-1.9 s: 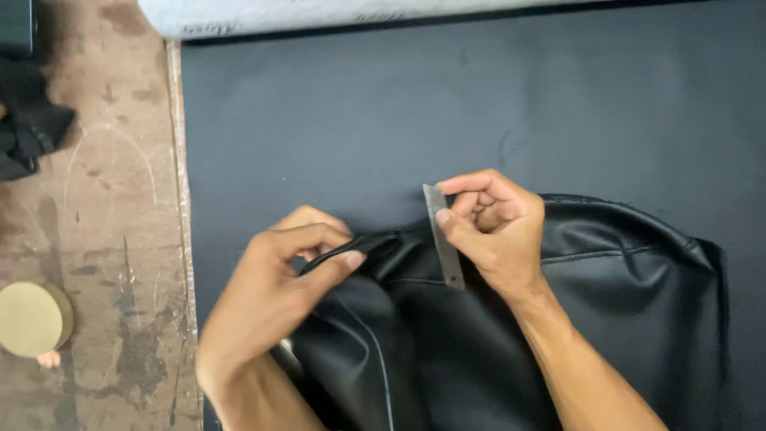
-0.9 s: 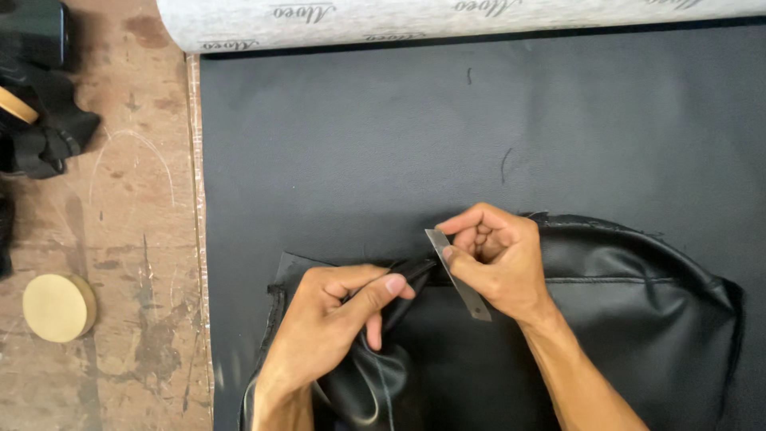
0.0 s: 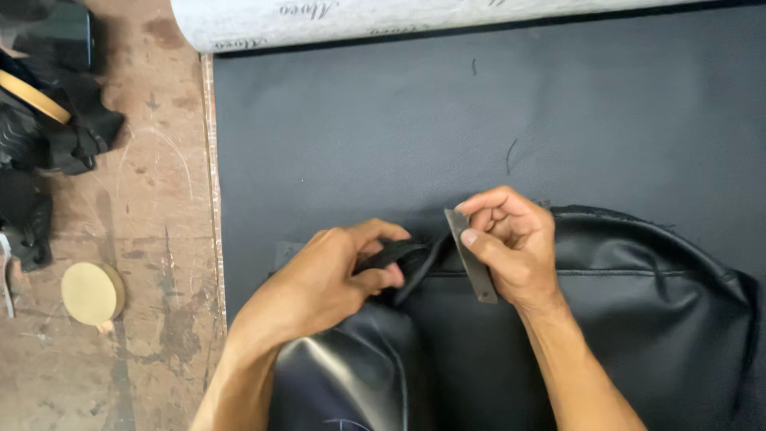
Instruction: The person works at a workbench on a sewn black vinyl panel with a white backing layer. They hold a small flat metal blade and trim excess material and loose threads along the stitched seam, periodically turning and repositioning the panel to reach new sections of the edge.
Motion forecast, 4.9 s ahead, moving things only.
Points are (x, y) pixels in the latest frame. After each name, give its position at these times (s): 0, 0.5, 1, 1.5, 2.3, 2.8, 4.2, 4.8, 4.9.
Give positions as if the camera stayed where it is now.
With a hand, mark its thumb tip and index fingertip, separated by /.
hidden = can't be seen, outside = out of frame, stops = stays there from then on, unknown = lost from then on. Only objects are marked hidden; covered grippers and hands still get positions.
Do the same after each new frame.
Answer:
flat metal cutter blade: (472, 256) (453, 269) (449, 276) (442, 278) (435, 276) (420, 270) (449, 269) (410, 292) (409, 293)
sewn black vinyl panel with white backing: (497, 357) (495, 351) (490, 351) (488, 351) (479, 349) (464, 341) (486, 358) (458, 359) (455, 358)
left hand: (390, 277)/(403, 240) (389, 271)/(387, 300) (387, 284)/(390, 307) (378, 293)/(379, 314) (359, 307)/(363, 328) (354, 318)/(348, 346) (391, 314)/(379, 316) (365, 283)/(370, 295) (364, 284)/(369, 295)
right hand: (466, 232)/(465, 211) (441, 245)/(440, 227) (437, 253)/(432, 237) (432, 257)/(427, 237) (427, 255)/(424, 234) (415, 251)/(410, 231) (445, 247)/(444, 222) (393, 273)/(388, 253) (396, 273)/(389, 256)

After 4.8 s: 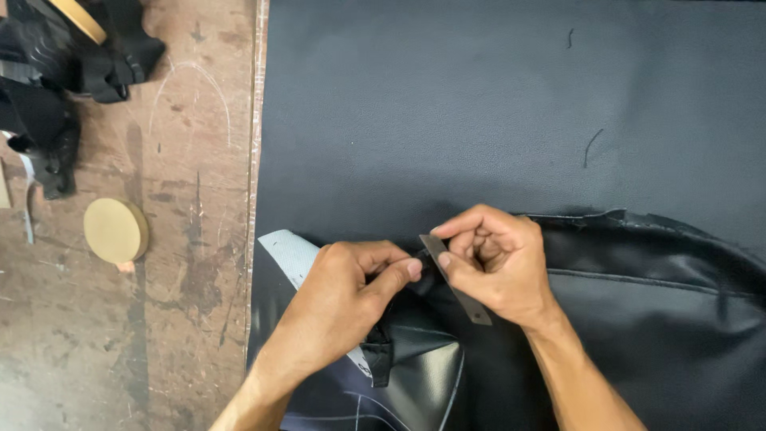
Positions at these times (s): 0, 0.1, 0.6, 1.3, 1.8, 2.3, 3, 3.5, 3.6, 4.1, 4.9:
flat metal cutter blade: (456, 280) (454, 281) (448, 277) (450, 265) (420, 285) (422, 283) (401, 283) (402, 296) (394, 285) (383, 280) (379, 288)
sewn black vinyl panel with white backing: (509, 359) (505, 357) (483, 355) (482, 347) (451, 350) (445, 345) (442, 349) (441, 352) (435, 352) (407, 340) (428, 351)
left hand: (416, 265)/(416, 278) (413, 266)/(414, 278) (378, 290)/(385, 287) (361, 308)/(366, 304) (357, 292)/(367, 289) (354, 298)/(366, 293) (340, 313)/(349, 305) (321, 326)/(336, 319) (322, 326)/(333, 319) (313, 321)/(331, 306) (286, 353)/(302, 340)
right hand: (440, 258)/(438, 236) (441, 258)/(437, 239) (436, 250)/(432, 227) (446, 241)/(445, 214) (405, 261)/(399, 243) (410, 259)/(403, 243) (392, 268)/(383, 246) (393, 274)/(384, 246) (384, 267)/(376, 246) (378, 268)/(369, 249) (372, 273)/(357, 251)

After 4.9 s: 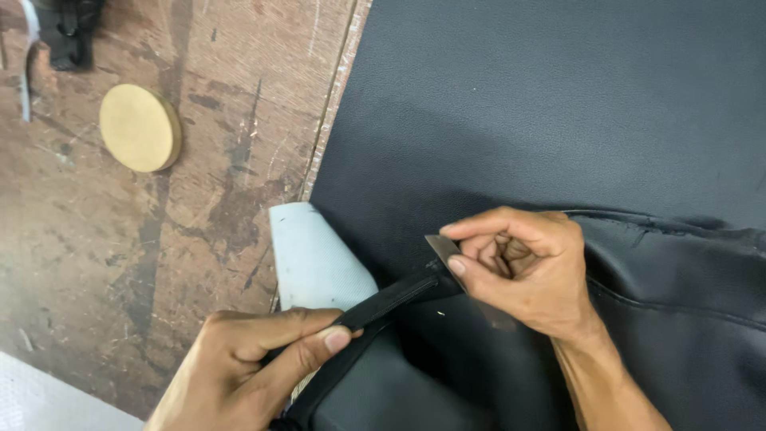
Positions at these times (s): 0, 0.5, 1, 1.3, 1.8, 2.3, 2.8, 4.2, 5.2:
flat metal cutter blade: (467, 281) (450, 282) (432, 275) (468, 272) outside outside outside outside outside
sewn black vinyl panel with white backing: (521, 371) (515, 379) (510, 381) (513, 376) outside (524, 405) (514, 407) (513, 427) (508, 415)
left hand: (344, 333)/(359, 319) (320, 342)/(338, 325) (326, 349)/(339, 337) (287, 345)/(291, 336) (354, 297)/(352, 253) outside/(394, 427) outside outside/(365, 430) outside/(367, 422)
right hand: (458, 261)/(450, 232) (440, 265)/(434, 236) (430, 277)/(421, 248) (458, 253)/(453, 221) outside outside outside outside outside

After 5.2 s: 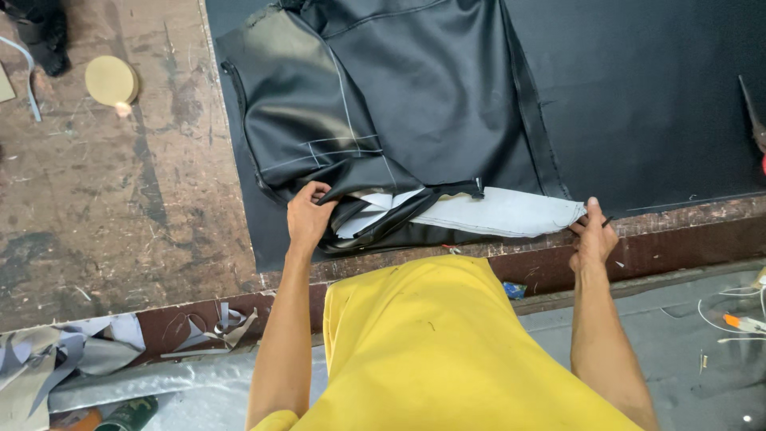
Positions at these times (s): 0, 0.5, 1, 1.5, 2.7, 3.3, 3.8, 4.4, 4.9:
sewn black vinyl panel with white backing: (389, 126) (389, 129) (390, 122) (400, 123) (412, 128) stops
left hand: (337, 196)/(329, 189) (339, 196)/(329, 190) (340, 200)/(329, 192) (378, 136)/(377, 137) (425, 252)/(429, 247) (451, 234)/(449, 232) (421, 214)/(424, 218) (415, 233)/(414, 232) (345, 199)/(330, 180)
right hand: (594, 196)/(583, 203) (592, 197)/(582, 203) (590, 198)/(583, 204) (587, 198)/(582, 206) (581, 200)/(579, 204) stops

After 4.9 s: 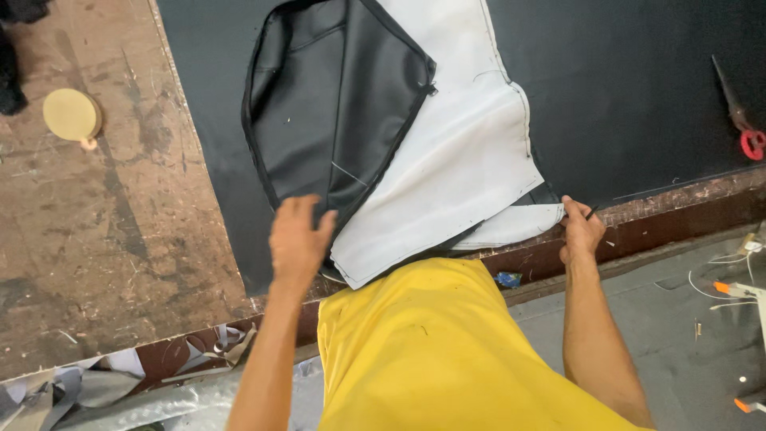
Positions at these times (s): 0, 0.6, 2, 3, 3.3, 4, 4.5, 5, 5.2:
flat metal cutter blade: (591, 213) (589, 211) (455, 249) (448, 201) (459, 216) (464, 221) (479, 211) (460, 228) hidden
sewn black vinyl panel with white backing: (395, 132) (388, 136) (384, 134) (383, 137) (380, 136) stops
left hand: (329, 215)/(312, 198) (290, 202)/(292, 199) (372, 113)/(374, 115) (373, 252)/(380, 243) (271, 302)/(259, 293) (392, 231)/(395, 215) (373, 202)/(388, 214) (398, 214)/(392, 207) (395, 245)/(383, 229)
right hand: (565, 193)/(564, 198) (562, 191)/(563, 195) (434, 242)/(439, 232) (436, 185)/(434, 172) (425, 215)/(425, 191) (425, 225)/(419, 204) (441, 213)/(436, 192) (420, 236)/(419, 206) (416, 225)/(411, 205)

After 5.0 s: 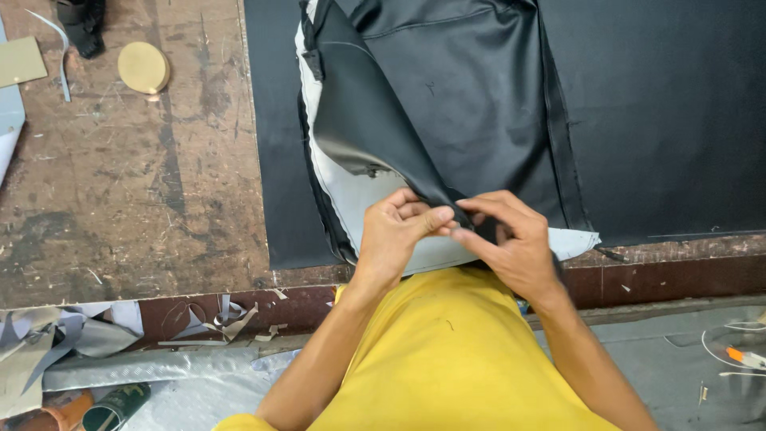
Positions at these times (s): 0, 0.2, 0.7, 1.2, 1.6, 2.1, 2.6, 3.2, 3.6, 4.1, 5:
flat metal cutter blade: (504, 233) hidden hidden hidden (513, 230) (510, 235) (530, 236) (507, 237) (481, 223) (457, 232) (468, 227)
left hand: (444, 210)/(437, 203) (436, 239)/(426, 222) (427, 237)/(423, 225) (422, 245)/(409, 224) (411, 239)/(406, 235) (435, 239)/(428, 238) (435, 223)/(448, 222) (429, 242)/(442, 245) (422, 275)/(406, 254) (392, 257)/(390, 250) (424, 286)/(414, 279)
right hand: (461, 235)/(466, 205) (460, 224)/(459, 203) (457, 223)/(457, 202) (461, 228)/(460, 204) (479, 217)/(476, 197) (479, 222)/(476, 204) (492, 227)/(490, 204) (456, 241)/(452, 227) (437, 238)/(436, 240) (418, 250)/(417, 251) (424, 238)/(423, 238)

